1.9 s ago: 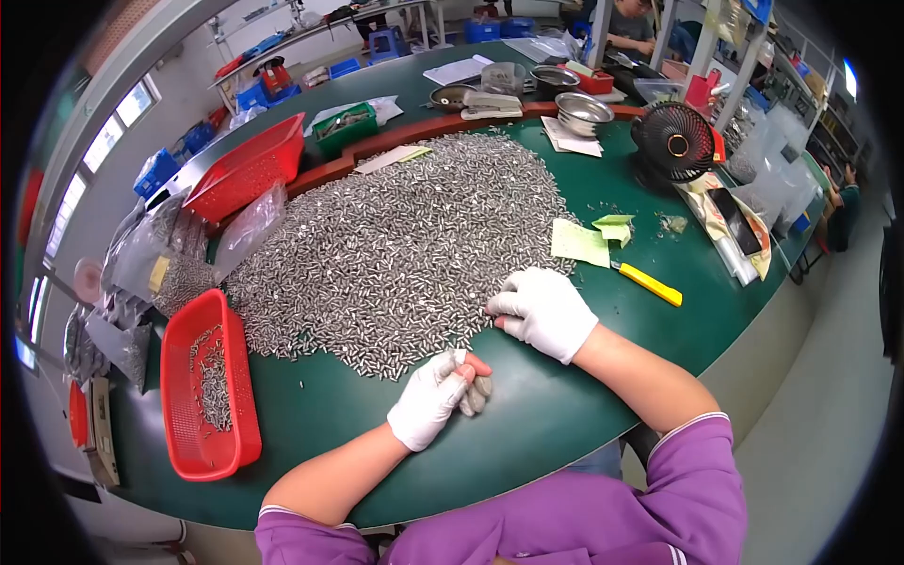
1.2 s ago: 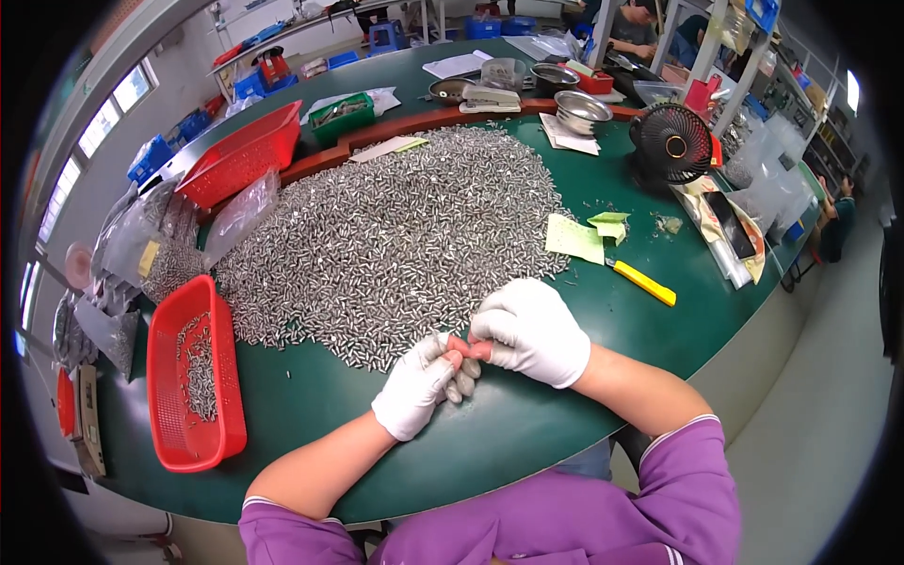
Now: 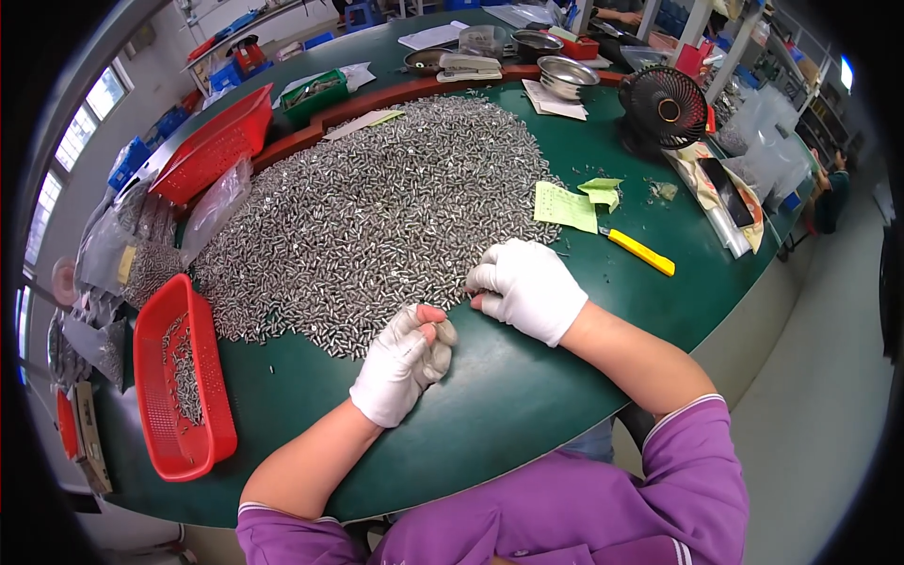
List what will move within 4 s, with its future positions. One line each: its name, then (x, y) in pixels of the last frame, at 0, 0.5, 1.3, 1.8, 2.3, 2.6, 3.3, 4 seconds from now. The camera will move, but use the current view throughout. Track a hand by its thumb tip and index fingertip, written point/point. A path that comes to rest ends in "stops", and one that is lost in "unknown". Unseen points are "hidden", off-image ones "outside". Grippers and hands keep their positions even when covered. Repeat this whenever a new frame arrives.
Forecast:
right hand: (478, 302)/(477, 289) (451, 334)/(443, 324) (471, 300)/(468, 294) (449, 323)/(448, 305) (465, 307)/(464, 294) (454, 305)/(457, 293) (469, 297)/(467, 286) (475, 297)/(475, 291)

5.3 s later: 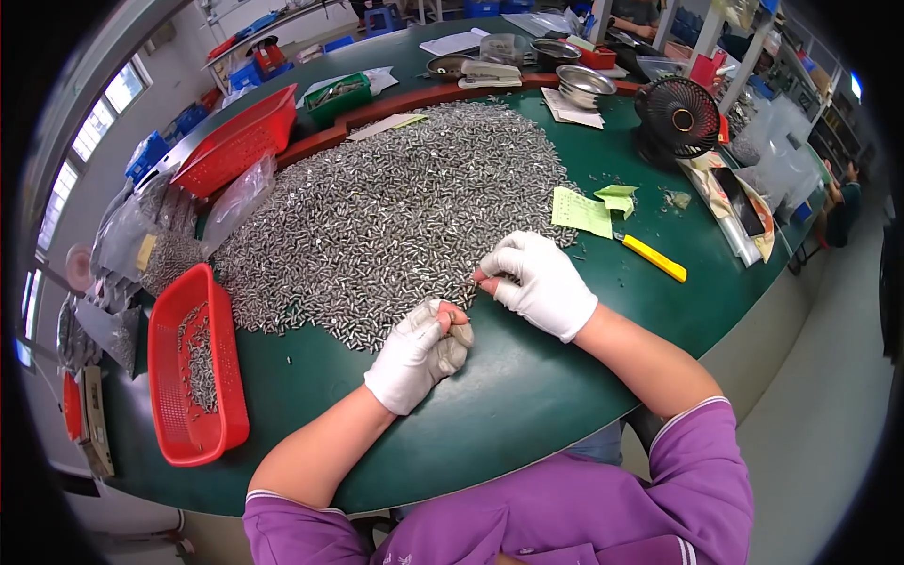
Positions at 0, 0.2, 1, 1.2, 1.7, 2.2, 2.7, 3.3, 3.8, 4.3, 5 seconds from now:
left hand: (446, 310)/(456, 316) (433, 303)/(454, 315) (448, 314)/(457, 323) (442, 309)/(459, 323) (451, 314)/(459, 320) (437, 303)/(458, 319) (420, 297)/(450, 313) (460, 322)/(462, 316) (435, 307)/(460, 312) (440, 308)/(458, 312) (450, 318)/(464, 322)
right hand: (484, 286)/(481, 276) (482, 302)/(478, 296) (482, 290)/(480, 280) (491, 288)/(487, 280) (474, 310)/(475, 296) (484, 289)/(480, 282) (490, 303)/(479, 300) (463, 320)/(458, 312) (513, 288)/(509, 285) (496, 289)/(495, 282) (493, 280)/(489, 272)

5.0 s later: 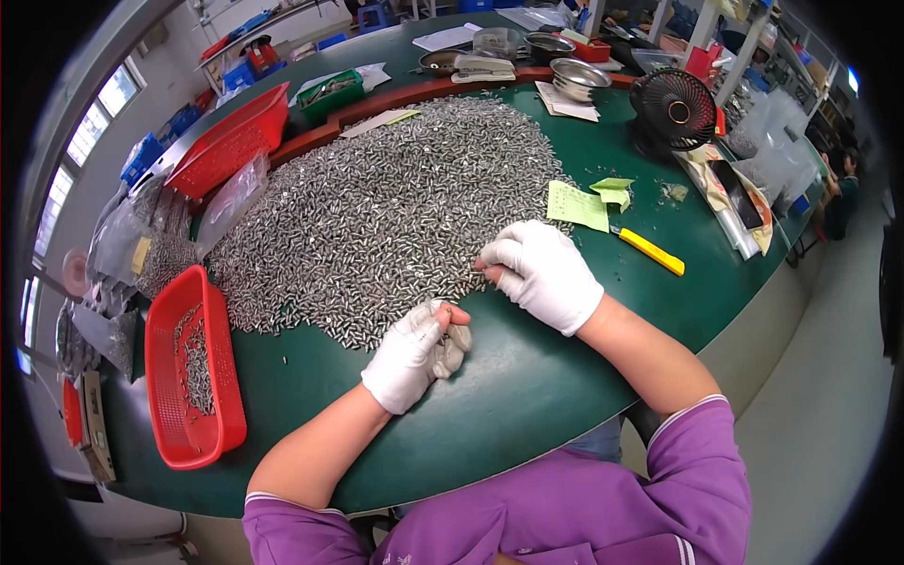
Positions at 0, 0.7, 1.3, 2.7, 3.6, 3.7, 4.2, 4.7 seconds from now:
left hand: (445, 314)/(460, 319) (451, 318)/(462, 318) (433, 303)/(460, 313) (429, 300)/(455, 314) (417, 297)/(447, 310) (421, 299)/(448, 310) (449, 313)/(461, 316) (430, 301)/(455, 313)
right hand: (488, 275)/(484, 267) (471, 313)/(468, 298) (513, 284)/(510, 279) (482, 298)/(480, 287) (482, 298)/(477, 289) (483, 303)/(480, 295) (467, 311)/(462, 296) (483, 295)/(485, 286)

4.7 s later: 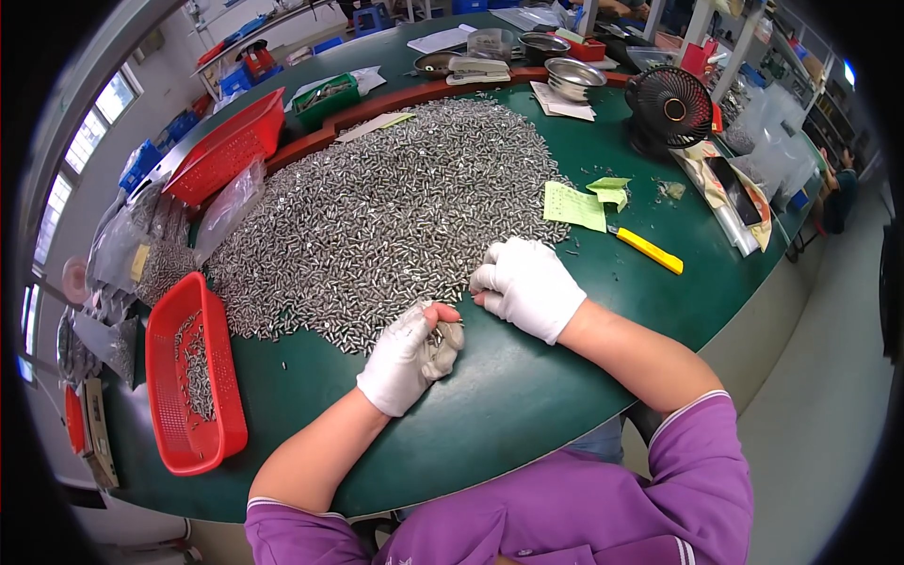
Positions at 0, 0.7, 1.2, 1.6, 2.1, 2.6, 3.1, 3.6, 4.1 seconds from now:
left hand: (427, 305)/(453, 316) (437, 315)/(455, 317) (430, 309)/(446, 312) (449, 321)/(454, 318) (424, 305)/(450, 310) (433, 309)/(447, 312) stops
right hand: (480, 298)/(482, 289) (476, 286)/(472, 277) (473, 305)/(475, 295) (454, 317)/(455, 306) (476, 292)/(473, 284) (475, 296)/(479, 286) (457, 305)/(452, 297) (460, 321)/(455, 305) (457, 325)/(454, 307)

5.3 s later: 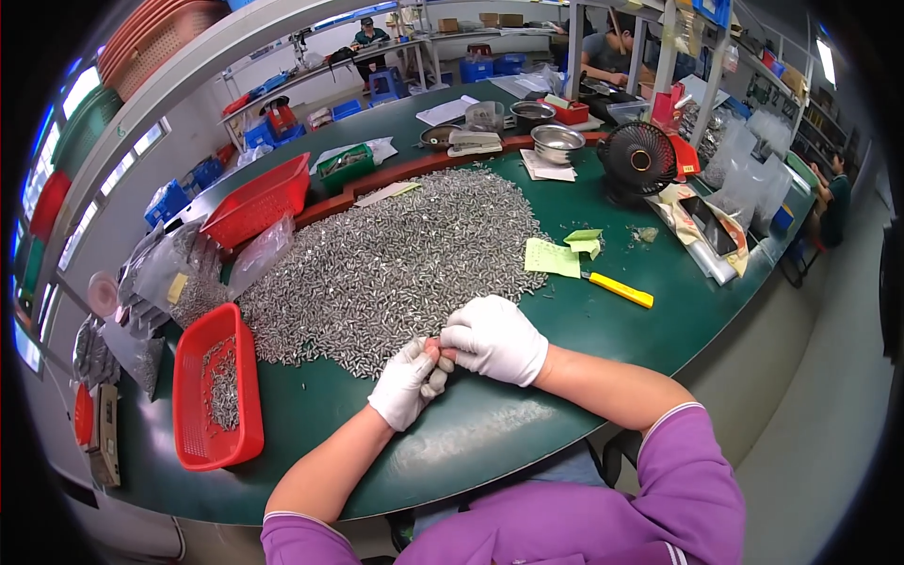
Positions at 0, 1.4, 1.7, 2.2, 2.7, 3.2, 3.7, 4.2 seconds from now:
left hand: (434, 344)/(443, 350) (426, 355)/(429, 359) (432, 362)/(428, 354) (426, 361)/(434, 349) (432, 353)/(434, 347) (427, 345)/(442, 354) (422, 341)/(447, 351) (433, 356)/(441, 359)
right hand: (450, 354)/(448, 341) (458, 347)/(454, 335) (459, 339)/(463, 334) (462, 338)/(465, 333) (450, 332)/(452, 325) (449, 336)/(448, 326) (445, 350)/(446, 340) (446, 355)/(445, 345)

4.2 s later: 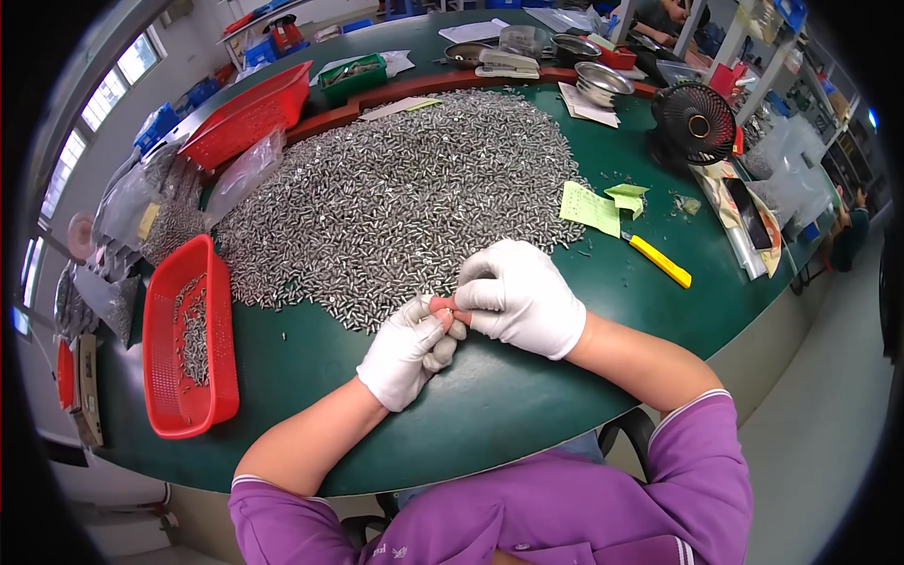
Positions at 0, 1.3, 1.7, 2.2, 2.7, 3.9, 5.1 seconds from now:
left hand: (445, 310)/(454, 314) (449, 311)/(454, 314) (428, 296)/(450, 305) (449, 309)/(454, 314) (428, 295)/(453, 307) (434, 298)/(448, 310) (447, 306)/(459, 313)
right hand: (463, 312)/(463, 300) (462, 292)/(463, 282) (472, 288)/(479, 278) (461, 301)/(460, 286) (491, 284)/(488, 281) (476, 293)/(469, 287) (461, 315)/(457, 296)

